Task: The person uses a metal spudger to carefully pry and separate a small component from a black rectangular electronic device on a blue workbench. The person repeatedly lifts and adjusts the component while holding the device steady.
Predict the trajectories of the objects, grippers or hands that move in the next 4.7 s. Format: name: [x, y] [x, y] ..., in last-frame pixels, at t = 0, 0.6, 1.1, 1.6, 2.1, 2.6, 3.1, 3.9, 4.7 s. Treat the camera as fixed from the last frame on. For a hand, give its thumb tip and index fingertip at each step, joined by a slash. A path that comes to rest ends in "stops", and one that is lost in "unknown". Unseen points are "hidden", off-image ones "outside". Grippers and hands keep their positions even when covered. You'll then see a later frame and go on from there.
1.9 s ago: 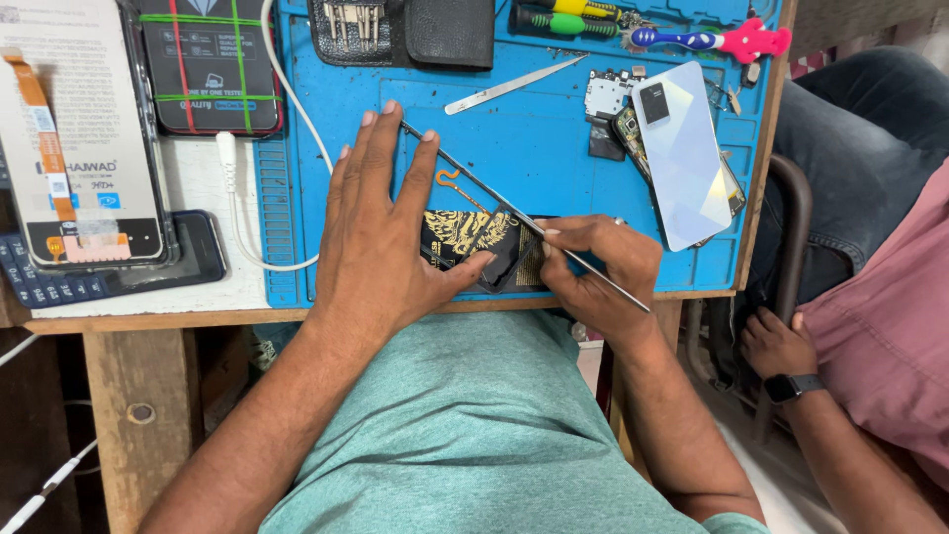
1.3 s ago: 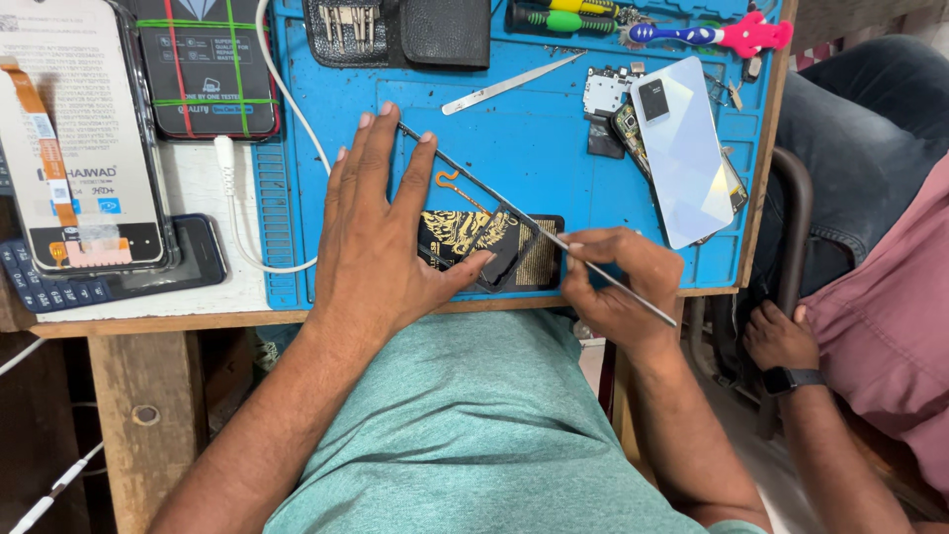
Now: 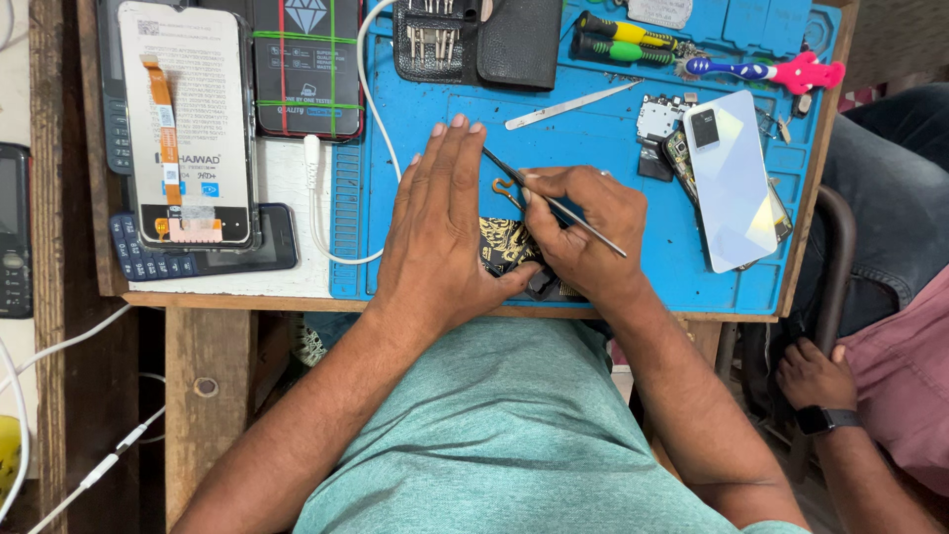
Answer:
metal tweezers used as a pry tool: [575, 220] [568, 209] [609, 245] [579, 230] [545, 187] [597, 205] [589, 212] [559, 174] [571, 193]
left hand: [530, 271]/[473, 128] [530, 270]/[466, 124] [528, 259]/[463, 129] [525, 255]/[458, 129] [529, 255]/[459, 129] [472, 191]/[459, 115] [469, 177]/[459, 134] [470, 177]/[462, 139] [464, 170]/[463, 141]
right hand: [528, 189]/[533, 186] [517, 178]/[522, 167] [560, 213]/[567, 206] [533, 199]/[541, 197] [498, 162]/[508, 155] [547, 186]/[553, 176] [531, 188]/[545, 188] [500, 162]/[509, 156] [513, 175]/[524, 172]

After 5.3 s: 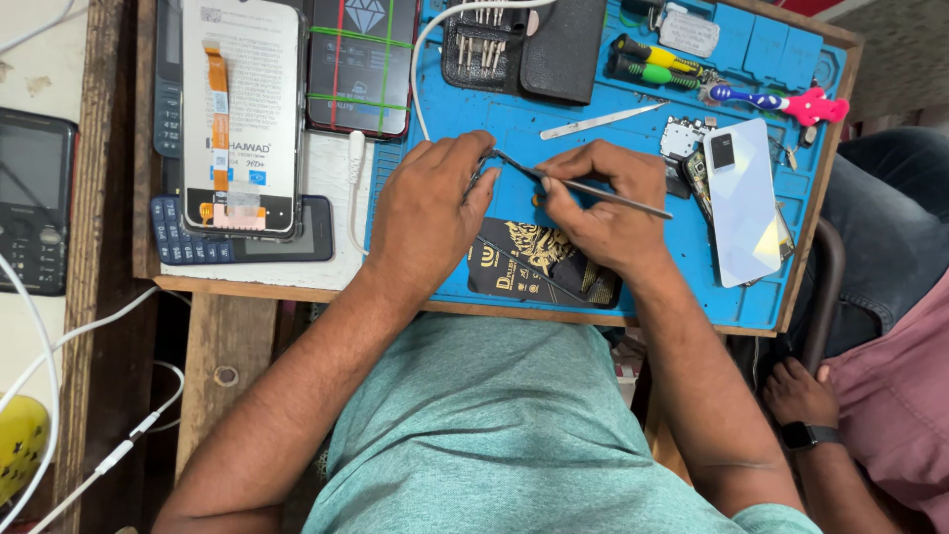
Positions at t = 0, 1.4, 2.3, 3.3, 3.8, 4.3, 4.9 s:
metal tweezers used as a pry tool: [605, 194] [598, 203] [640, 193] [606, 258] stops
left hand: [495, 180]/[487, 138] [494, 179]/[490, 148] [500, 192]/[502, 166] [515, 204]/[519, 188] [510, 194]/[519, 183] [521, 197]/[524, 168] [510, 191]/[513, 175]
right hand: [546, 180]/[556, 177] [547, 187]/[556, 185] [586, 167]/[581, 156] [579, 234]/[585, 221] stops

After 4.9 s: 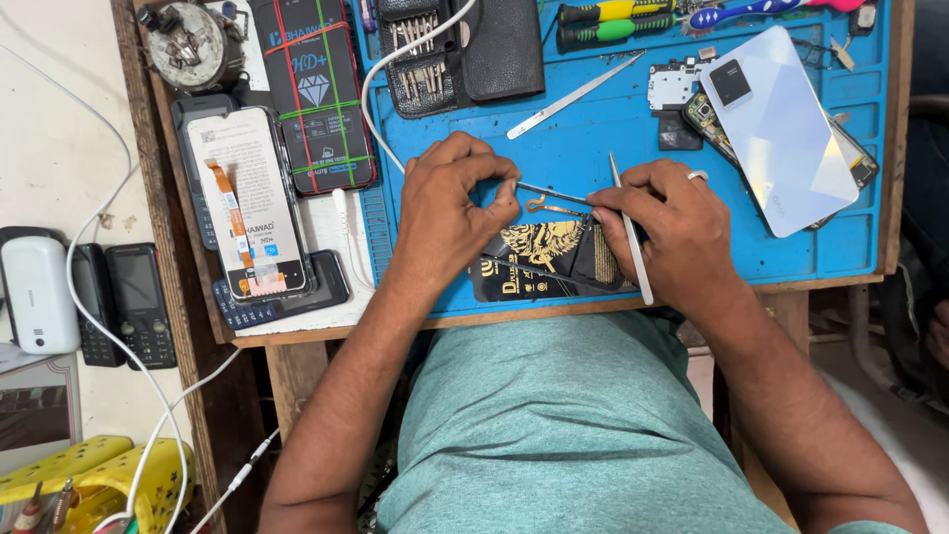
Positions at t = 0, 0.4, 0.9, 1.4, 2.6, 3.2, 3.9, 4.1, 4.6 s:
metal tweezers used as a pry tool: [630, 231] [628, 231] [626, 231] [625, 233] [624, 233] [633, 251] [650, 267] [574, 269] [649, 222]
hollow black phone frame: [534, 231] [531, 231] [532, 233] [532, 232] [533, 232] [536, 234] [443, 151] [322, 148] [411, 177]
black screen protector with gold print: [547, 260] [547, 260] [547, 260] [547, 260] [547, 260] [547, 260] [547, 260] [555, 259] [598, 186]
left hand: [513, 191]/[513, 175] [509, 193]/[511, 177] [508, 196]/[508, 183] [492, 197]/[500, 175] [464, 211]/[463, 193] [459, 238]/[430, 207] [450, 177]/[407, 89] [302, 172]/[228, 78] [360, 189]/[344, 85]
right hand: [599, 212]/[599, 200] [597, 213]/[600, 199] [595, 216]/[597, 199] [594, 217]/[594, 203] [593, 217]/[594, 203] [581, 293]/[610, 219] [587, 257]/[608, 231] [533, 261]/[517, 256] [595, 230]/[617, 191]

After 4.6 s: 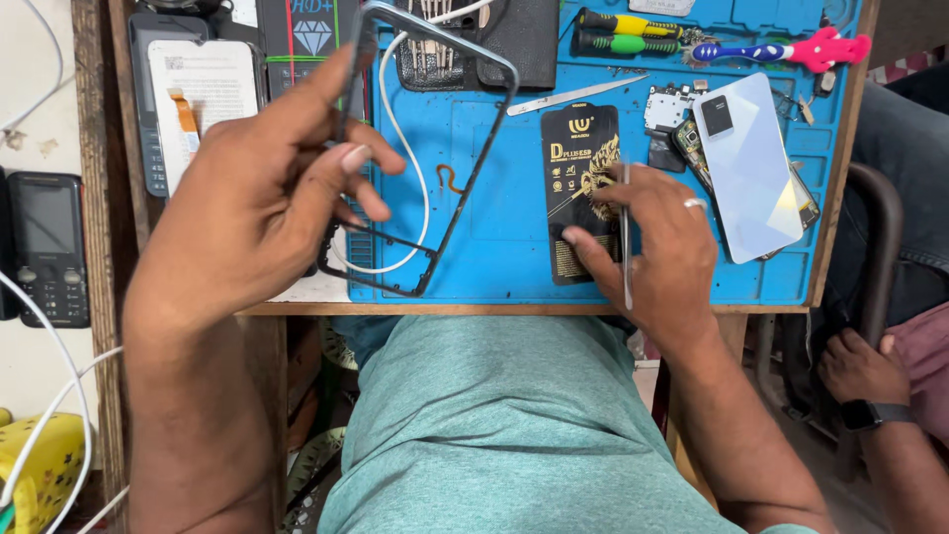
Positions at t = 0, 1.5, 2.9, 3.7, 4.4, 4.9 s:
metal tweezers used as a pry tool: [626, 234] [642, 304] [641, 285] [645, 307] [642, 288] [644, 227]
hollow black phone frame: [415, 148] [519, 227] [520, 220] stops
black screen protector with gold print: [584, 193] [546, 236] stops
left hand: [357, 152]/[361, 35] [570, 264]/[571, 160] [587, 252]/[586, 156] stops
right hand: [573, 235]/[600, 200] [613, 270]/[625, 263] [622, 261]/[622, 241] [622, 279]/[624, 267] [618, 257]/[622, 239] [613, 198]/[613, 180]

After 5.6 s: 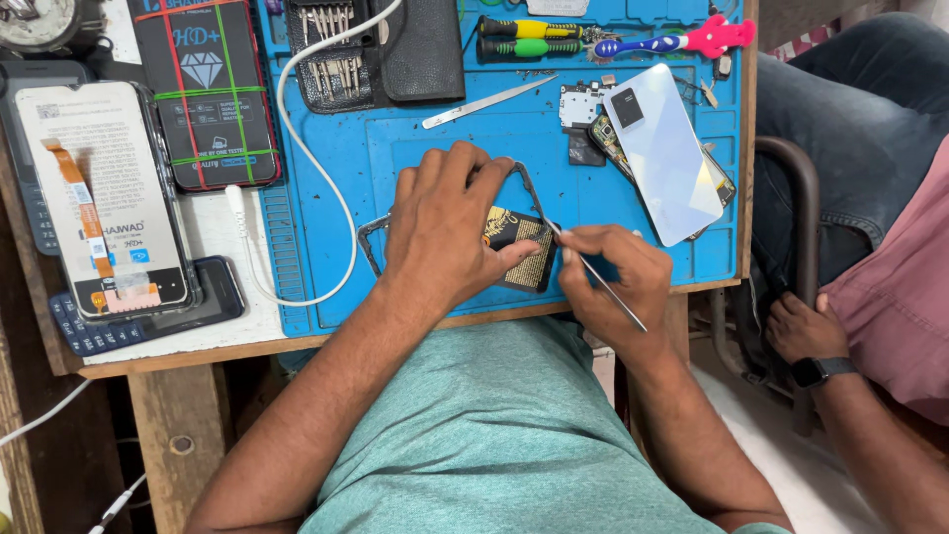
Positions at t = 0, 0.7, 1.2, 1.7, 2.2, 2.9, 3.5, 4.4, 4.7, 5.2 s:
metal tweezers used as a pry tool: [598, 276] [593, 273] [600, 286] [585, 217] [616, 262] [595, 261] [605, 258] [597, 251] [583, 249] [556, 242]
left hand: [531, 253]/[508, 165] [531, 255]/[509, 167] [530, 252]/[509, 166] [523, 260]/[511, 140] [491, 302]/[507, 162] [511, 276]/[400, 138] [512, 280]/[432, 147] stops
right hand: [569, 245]/[568, 234] [565, 245]/[566, 234] [571, 260]/[571, 251] [550, 197]/[546, 180] [574, 251]/[567, 229] [553, 241]/[549, 227] [561, 236]/[558, 227] [546, 227]/[544, 220] [538, 227]/[537, 221] [510, 217]/[506, 207]

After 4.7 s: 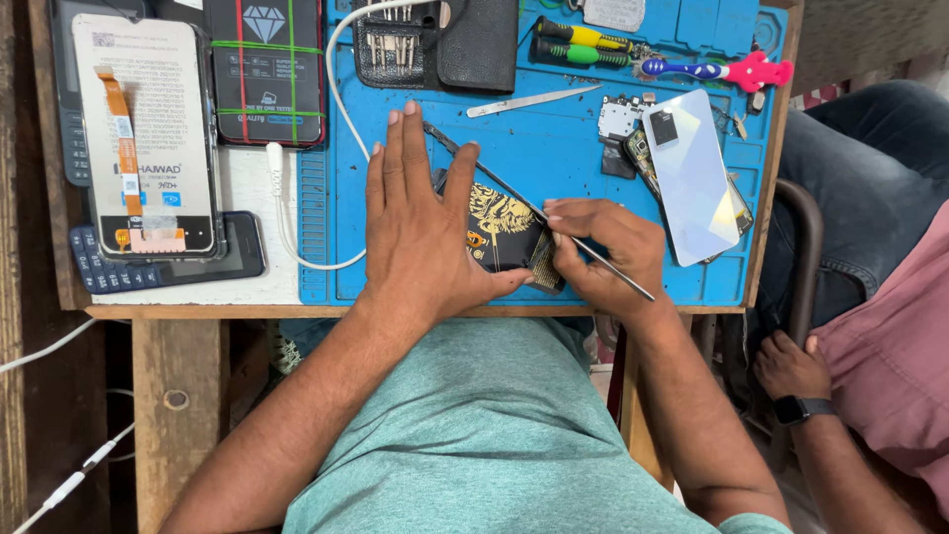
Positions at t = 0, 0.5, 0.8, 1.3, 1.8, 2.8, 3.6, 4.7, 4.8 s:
metal tweezers used as a pry tool: [599, 258] [576, 247] [571, 243] [563, 237] [597, 258] [594, 248] [562, 234] [560, 240] [577, 258]
left hand: [526, 278]/[467, 145] [523, 275]/[466, 142] [520, 279]/[466, 145] [523, 277]/[466, 142] [524, 276]/[461, 137] [526, 277]/[448, 126] [521, 279]/[446, 122] [517, 278]/[428, 116] [518, 279]/[428, 119]
right hand: [557, 231]/[558, 224] [533, 217]/[531, 207] [532, 217]/[528, 204] [522, 210]/[518, 197] [550, 229]/[550, 222] [543, 223]/[552, 214] [516, 208]/[526, 202] [517, 217]/[526, 206] [531, 227]/[542, 219]

